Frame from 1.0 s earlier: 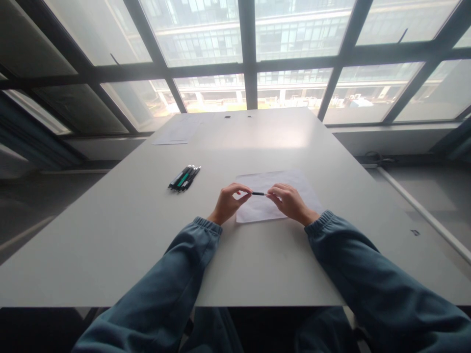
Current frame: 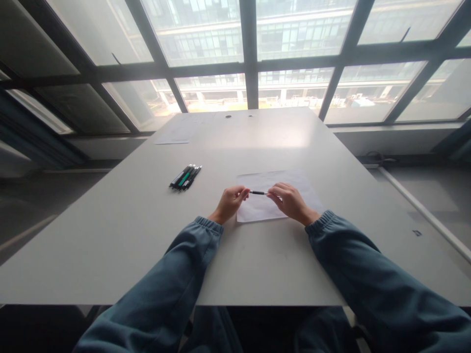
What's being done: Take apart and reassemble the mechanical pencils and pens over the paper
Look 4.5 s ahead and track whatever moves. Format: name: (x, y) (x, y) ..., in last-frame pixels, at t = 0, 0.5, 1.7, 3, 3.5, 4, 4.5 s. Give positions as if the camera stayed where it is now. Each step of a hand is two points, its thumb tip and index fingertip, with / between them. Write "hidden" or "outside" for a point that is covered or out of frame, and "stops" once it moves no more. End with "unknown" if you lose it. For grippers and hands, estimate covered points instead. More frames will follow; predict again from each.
left hand: (250, 189)/(247, 200) (253, 193)/(253, 188) (251, 190)/(249, 203) (248, 187)/(248, 199) (250, 189)/(247, 204) (252, 192)/(250, 201) (254, 194)/(253, 195)

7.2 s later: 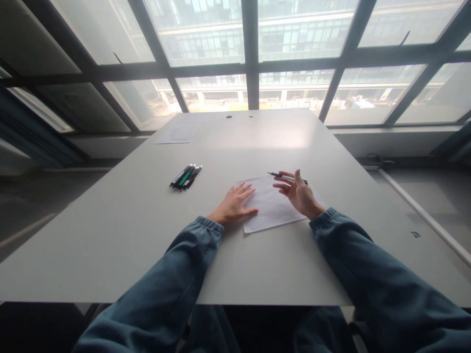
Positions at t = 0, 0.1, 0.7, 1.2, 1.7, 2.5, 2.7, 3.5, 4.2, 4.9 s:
clear pen with black grip: (288, 177) (294, 183) (282, 190) (280, 190) (281, 189) (281, 190) (284, 189) (273, 193) (279, 184) (308, 162)
left hand: (258, 211)/(256, 190) (259, 213)/(257, 191) (259, 214)/(258, 193) (259, 214)/(258, 192) (259, 213)/(258, 193) (259, 213)/(258, 192) (259, 214)/(258, 192) (267, 216)/(274, 201) (261, 204)/(268, 190) (248, 197)/(250, 190)
right hand: (295, 170)/(282, 176) (283, 177)/(281, 181) (266, 193)/(272, 196) (266, 195)/(271, 197) (268, 195)/(273, 197) (267, 194)/(273, 197) (268, 191)/(274, 195) (275, 196)/(266, 181) (272, 191)/(263, 188) (309, 166)/(307, 164)

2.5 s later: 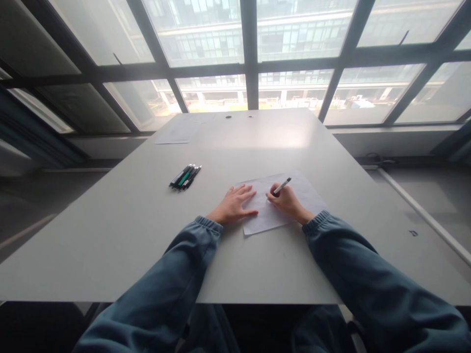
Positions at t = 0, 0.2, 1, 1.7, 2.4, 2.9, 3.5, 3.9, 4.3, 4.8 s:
clear pen with black grip: (280, 189) (282, 188) (271, 193) (277, 183) (306, 161) (329, 169) stops
left hand: (258, 213)/(257, 192) (258, 213)/(257, 192) (265, 215)/(272, 201) (260, 204)/(266, 190) (247, 197)/(249, 189) stops
right hand: (266, 194)/(271, 197) (267, 191)/(272, 194) (274, 196)/(265, 181) (270, 191)/(262, 188) (307, 166)/(305, 163) (328, 172)/(329, 173) (329, 181)/(332, 179) (332, 177)/(333, 178) (331, 176)/(333, 177) (330, 176)/(335, 174)

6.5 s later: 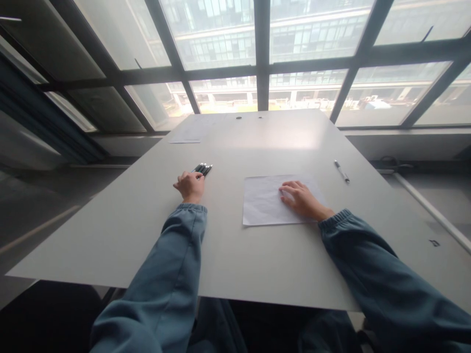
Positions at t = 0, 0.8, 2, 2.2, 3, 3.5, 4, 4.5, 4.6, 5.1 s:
black pen: hidden (211, 175) (260, 190) (266, 186) (273, 183) stops
left hand: (202, 176)/(202, 176) (212, 181)/(209, 182) (269, 194)/(266, 190) (262, 188)/(259, 186) (256, 186)/(255, 182) stops
right hand: (283, 198)/(279, 191) (283, 198)/(278, 191) (275, 194)/(274, 194) (283, 189)/(281, 188) (289, 184)/(291, 182) stops

